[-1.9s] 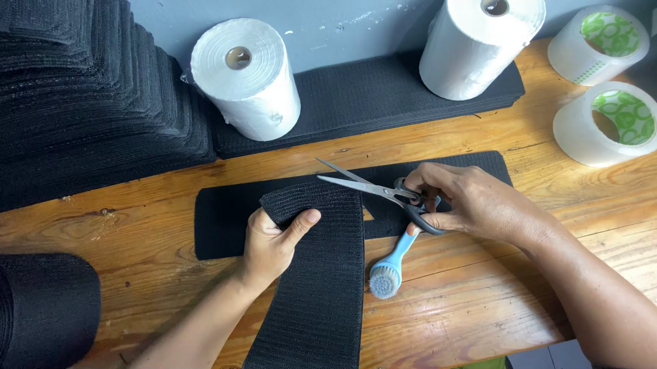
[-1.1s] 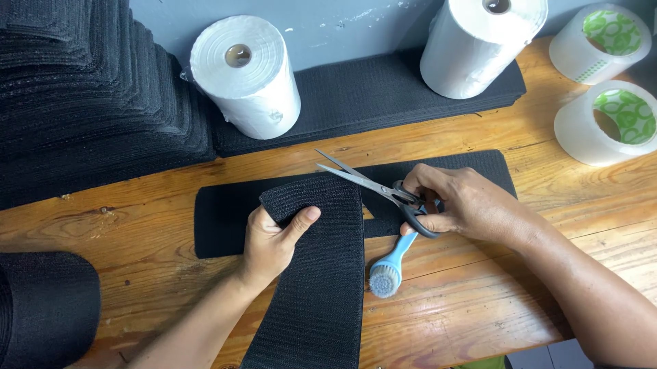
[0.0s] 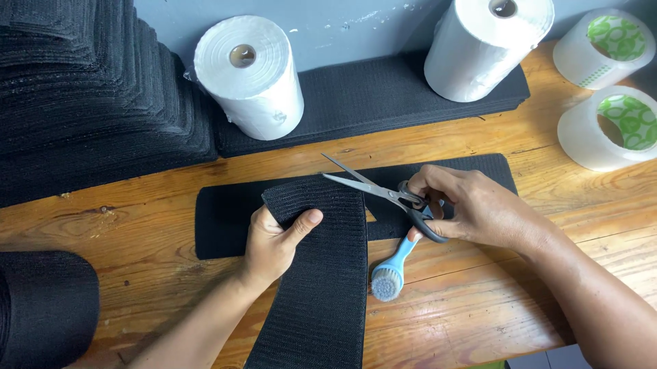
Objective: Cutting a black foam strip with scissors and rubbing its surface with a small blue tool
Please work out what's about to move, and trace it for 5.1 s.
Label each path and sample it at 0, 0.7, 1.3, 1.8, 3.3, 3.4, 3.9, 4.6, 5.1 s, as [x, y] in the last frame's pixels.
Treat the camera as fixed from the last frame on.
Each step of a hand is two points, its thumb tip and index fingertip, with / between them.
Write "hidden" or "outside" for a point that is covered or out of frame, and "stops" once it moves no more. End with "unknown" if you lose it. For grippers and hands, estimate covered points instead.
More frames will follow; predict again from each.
black-handled scissors: [393, 196] [394, 193] [393, 198] [391, 196] [401, 185] [400, 179] [390, 196] [389, 196] [400, 179]
right hand: [405, 236]/[412, 197] [407, 232]/[414, 194] [402, 238]/[411, 201] [404, 238]/[412, 197] [408, 219]/[418, 193] [411, 219]/[423, 188] [403, 235]/[413, 197] [402, 235]/[413, 199] [412, 215]/[426, 191]

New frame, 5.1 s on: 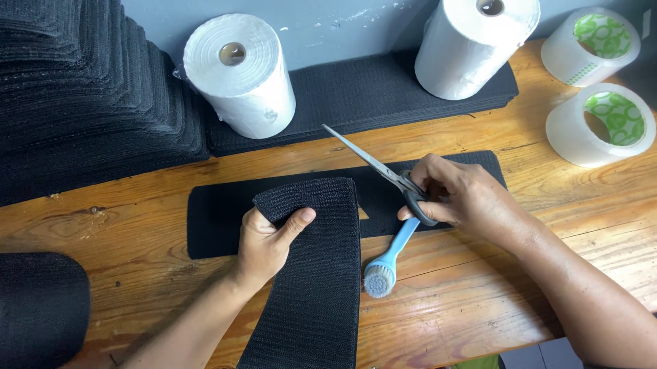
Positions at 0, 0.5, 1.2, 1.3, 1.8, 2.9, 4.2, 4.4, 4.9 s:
black-handled scissors: [392, 176] [386, 186] [382, 193] [382, 193] [382, 193] [406, 147] [409, 160] stops
plain black foam strip: [310, 299] [310, 299] [310, 300] [309, 300] [310, 301] [312, 298] [311, 307] [310, 311] [357, 289]
left hand: [308, 212]/[306, 197] [309, 211]/[305, 196] [308, 210]/[306, 197] [308, 210]/[306, 197] [309, 212]/[307, 196] [308, 210]/[305, 194] [307, 201]/[309, 192] [311, 205]/[316, 189] [345, 258]/[328, 173]
right hand: [404, 212]/[417, 188] [399, 221]/[406, 189] [395, 230]/[401, 194] [396, 231]/[403, 194] [398, 232]/[404, 193] [413, 182]/[429, 160] [393, 205]/[392, 184] [350, 262]/[335, 237] [369, 290]/[346, 250]

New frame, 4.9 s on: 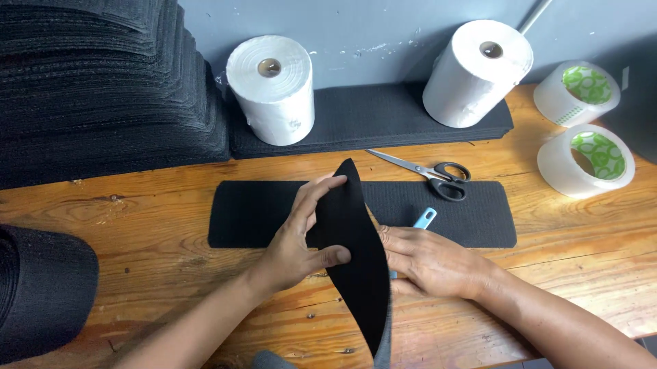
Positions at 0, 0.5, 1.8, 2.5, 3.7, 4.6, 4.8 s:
black-handled scissors: [424, 171] [424, 171] [425, 171] [422, 173] [404, 219] stops
plain black foam strip: [364, 287] [367, 281] [329, 298] [328, 300] [325, 305] stops
left hand: [356, 255]/[344, 179] [329, 215]/[324, 169] [324, 209]/[322, 216] [324, 209]/[322, 212] [331, 221]/[333, 215] stops
right hand: [374, 291]/[355, 251] [394, 251]/[394, 260] [443, 189]/[454, 175] [443, 193]/[444, 182] [429, 267]/[438, 228] [427, 262]/[438, 228] [427, 258]/[439, 225]

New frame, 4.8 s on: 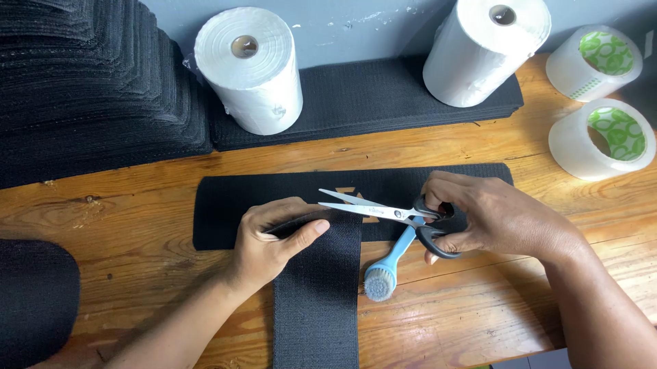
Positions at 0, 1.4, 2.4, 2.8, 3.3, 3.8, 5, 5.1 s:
black-handled scissors: [400, 214] [404, 190] [375, 206] [378, 202] [387, 176] [425, 149] [368, 202] [369, 201]
plain black foam strip: [316, 318] [314, 310] [317, 306] [317, 305] [309, 292] [303, 288] [320, 304] [320, 303]
left hand: [325, 225]/[326, 217] [320, 216]/[319, 214] [312, 206]/[310, 199] [306, 202]/[304, 198] [286, 181]/[283, 185] [261, 160]/[256, 154] [303, 199]/[304, 192] [305, 200]/[304, 192]
right hand: [428, 254]/[441, 219] [416, 235]/[427, 212] [384, 257]/[407, 215] [381, 250]/[407, 211] [386, 230]/[411, 198] [407, 203]/[424, 179] [368, 244]/[393, 214] [370, 245]/[395, 214]

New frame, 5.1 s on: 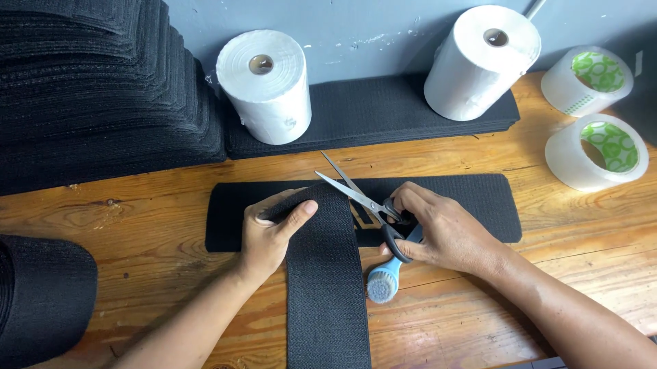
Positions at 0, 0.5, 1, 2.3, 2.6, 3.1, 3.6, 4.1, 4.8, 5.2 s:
black-handled scissors: [374, 206] [372, 205] [370, 206] [372, 205] [372, 205] [372, 205] [373, 206] [373, 207] [399, 179] [426, 143]
left hand: [313, 204]/[312, 197] [316, 205]/[317, 199] [318, 205]/[318, 198] [317, 206]/[319, 198] [317, 206]/[319, 198] [318, 207]/[320, 198] [318, 207]/[320, 198] [318, 207]/[319, 198] [318, 208]/[318, 199] [308, 199]/[303, 182]
right hand: [375, 247]/[398, 219] [376, 247]/[400, 218] [375, 247]/[397, 218] [374, 246]/[398, 220] [374, 247]/[398, 220] [374, 248]/[400, 220] [376, 247]/[403, 220] [374, 248]/[400, 219] [396, 219]/[422, 198] [444, 172]/[461, 155]

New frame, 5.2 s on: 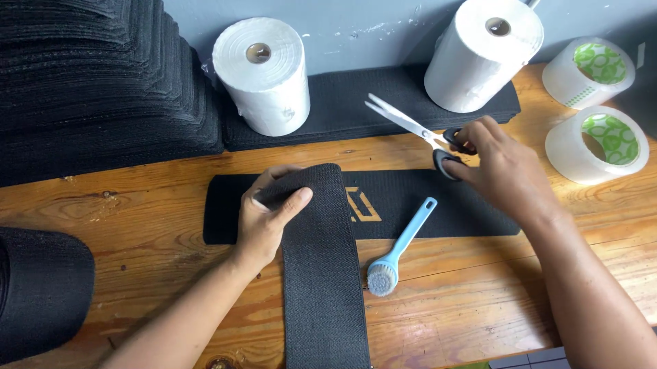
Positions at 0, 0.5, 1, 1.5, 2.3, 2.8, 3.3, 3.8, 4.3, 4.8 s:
black-handled scissors: [427, 134] [436, 146] [441, 155] stops
plain black foam strip: [322, 289] [319, 288] [331, 295] [346, 297] [411, 167] [394, 160] [357, 178] [338, 204] [305, 204] [310, 204]
small blue brush: [399, 247] [399, 247] [399, 247] [400, 262] [395, 254] stops
left hand: [307, 192]/[301, 175] [300, 187]/[290, 169] [325, 200]/[313, 175] [345, 228]/[340, 187] [313, 246]/[326, 186] [255, 220]/[283, 152] [217, 165]/[242, 146] [316, 239]/[326, 183] [321, 243]/[331, 184] [322, 239]/[334, 184]
right hand: [444, 165]/[461, 149] [459, 164]/[467, 148] [416, 173]/[422, 152] [397, 200]/[394, 189] [580, 89]/[595, 103] [558, 96]/[582, 99] [496, 165]/[502, 165] [467, 201]/[496, 205] [435, 202]/[457, 210] [445, 201]/[466, 205]

